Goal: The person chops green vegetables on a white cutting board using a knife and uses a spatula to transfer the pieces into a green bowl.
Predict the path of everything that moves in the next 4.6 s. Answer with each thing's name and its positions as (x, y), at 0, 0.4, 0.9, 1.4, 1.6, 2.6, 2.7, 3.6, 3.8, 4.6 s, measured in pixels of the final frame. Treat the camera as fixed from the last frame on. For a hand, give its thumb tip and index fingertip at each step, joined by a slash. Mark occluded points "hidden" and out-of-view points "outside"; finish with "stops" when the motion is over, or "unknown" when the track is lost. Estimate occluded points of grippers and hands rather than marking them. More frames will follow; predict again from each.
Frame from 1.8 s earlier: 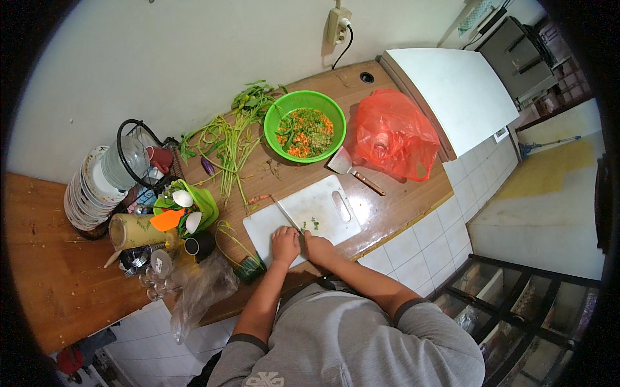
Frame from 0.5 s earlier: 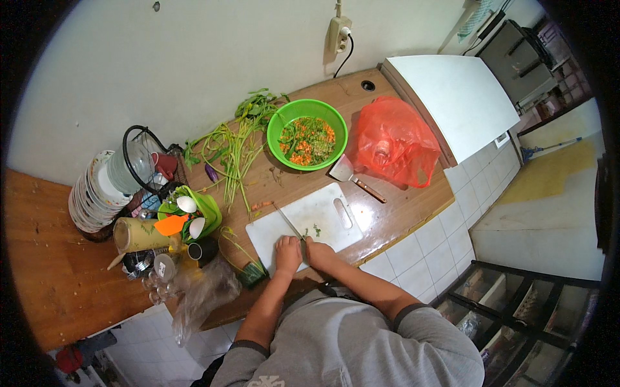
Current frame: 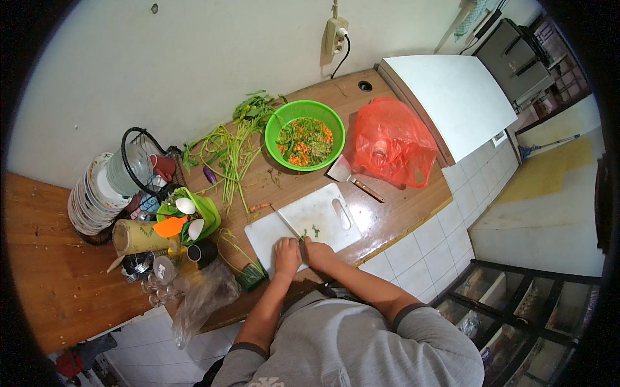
kitchen knife with black handle: (292, 227) (291, 228) (291, 229) (293, 232) (293, 232) (293, 236) (292, 238) (284, 239) (286, 239) (291, 241)
left hand: (298, 245)/(296, 243) (296, 245)/(296, 243) (296, 244)/(295, 243) (296, 245)/(296, 243) (295, 245)/(295, 243) (294, 249)/(288, 244) (293, 248)/(286, 244) (288, 248)/(288, 247) stops
right hand: (307, 250)/(310, 245) (308, 255)/(310, 250) (305, 254)/(308, 248) (308, 252)/(309, 246) (308, 252)/(310, 247) (310, 257)/(313, 252) (308, 258)/(311, 252) (302, 257)/(303, 253) (301, 259)/(302, 254) (312, 259)/(310, 252)

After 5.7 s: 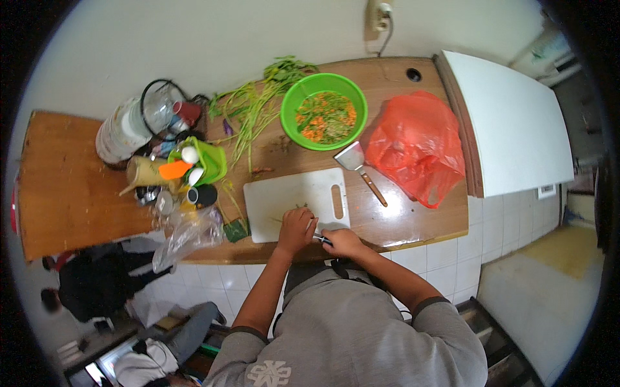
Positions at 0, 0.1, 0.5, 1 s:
kitchen knife with black handle: (313, 235) (313, 234) (293, 218) (290, 210)
left hand: (316, 222)/(311, 219) (306, 222)/(301, 221) (251, 227)/(244, 218) (255, 239)/(245, 219)
right hand: (325, 246)/(326, 237) (327, 246)/(329, 238) (307, 236)/(313, 232) (295, 228)/(304, 223)

